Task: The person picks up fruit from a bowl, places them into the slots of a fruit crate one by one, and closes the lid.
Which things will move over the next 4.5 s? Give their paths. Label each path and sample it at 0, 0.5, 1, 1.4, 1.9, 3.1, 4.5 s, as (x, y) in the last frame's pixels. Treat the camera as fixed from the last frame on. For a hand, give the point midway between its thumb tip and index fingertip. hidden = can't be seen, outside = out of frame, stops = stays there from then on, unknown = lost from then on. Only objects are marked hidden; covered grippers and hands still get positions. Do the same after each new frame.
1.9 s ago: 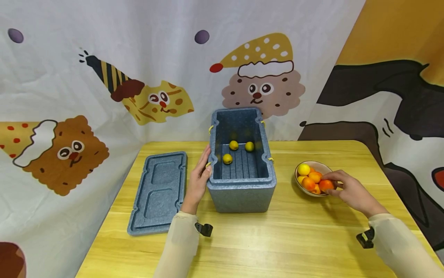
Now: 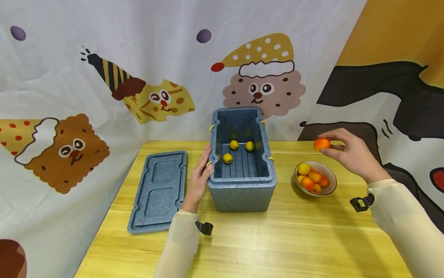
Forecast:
red-orange fruit: (322, 144) (305, 126) (285, 114) (272, 108) (254, 108) (241, 123) (239, 148)
right hand: (322, 144) (305, 125) (283, 112) (272, 107) (253, 107) (238, 125) (261, 116)

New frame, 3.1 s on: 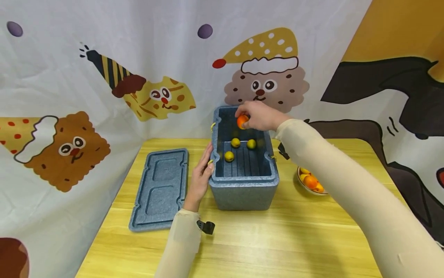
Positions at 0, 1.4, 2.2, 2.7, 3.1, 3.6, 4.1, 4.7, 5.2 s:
red-orange fruit: (243, 121) (242, 147) stops
right hand: (240, 123) (264, 114) (301, 121) (323, 127) (327, 146) (327, 166) (326, 172) (320, 173) (319, 173)

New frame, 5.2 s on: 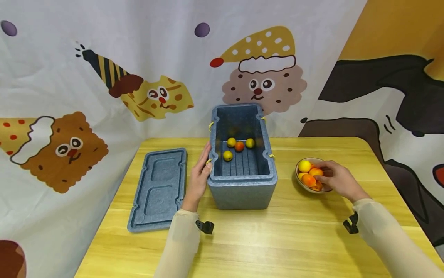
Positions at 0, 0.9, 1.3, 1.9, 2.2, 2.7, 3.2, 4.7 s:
yellow-orange fruit: (316, 173) (321, 169) (326, 161) (329, 132) (322, 111) (296, 93) (276, 89) (239, 115)
right hand: (317, 172) (323, 169) (328, 159) (333, 131) (322, 110) (296, 89) (275, 85) (236, 114)

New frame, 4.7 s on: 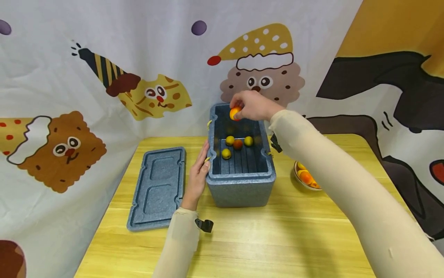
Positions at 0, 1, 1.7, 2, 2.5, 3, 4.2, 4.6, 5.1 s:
yellow-orange fruit: (236, 114) (241, 154) stops
right hand: (234, 112) (244, 109) (262, 99) (283, 102) (303, 116) (313, 139) (305, 162) stops

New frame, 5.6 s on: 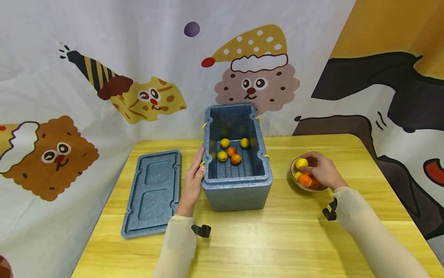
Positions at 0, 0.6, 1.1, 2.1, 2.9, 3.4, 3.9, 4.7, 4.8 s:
yellow lemon: (302, 164) (309, 157) (313, 149) (309, 108) (289, 93) (280, 91) (259, 87) (247, 103) (245, 105)
right hand: (303, 163) (310, 156) (314, 147) (310, 106) (288, 89) (273, 88) (251, 85) (233, 102) (232, 104)

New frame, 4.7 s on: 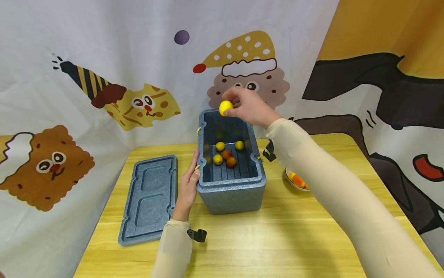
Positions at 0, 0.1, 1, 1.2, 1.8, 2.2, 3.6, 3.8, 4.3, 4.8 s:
yellow lemon: (226, 108) (225, 109) (225, 109) (226, 142) stops
right hand: (224, 106) (223, 107) (224, 107) (225, 103) (224, 109) (224, 110) (254, 105) (258, 106) (286, 123) (299, 144)

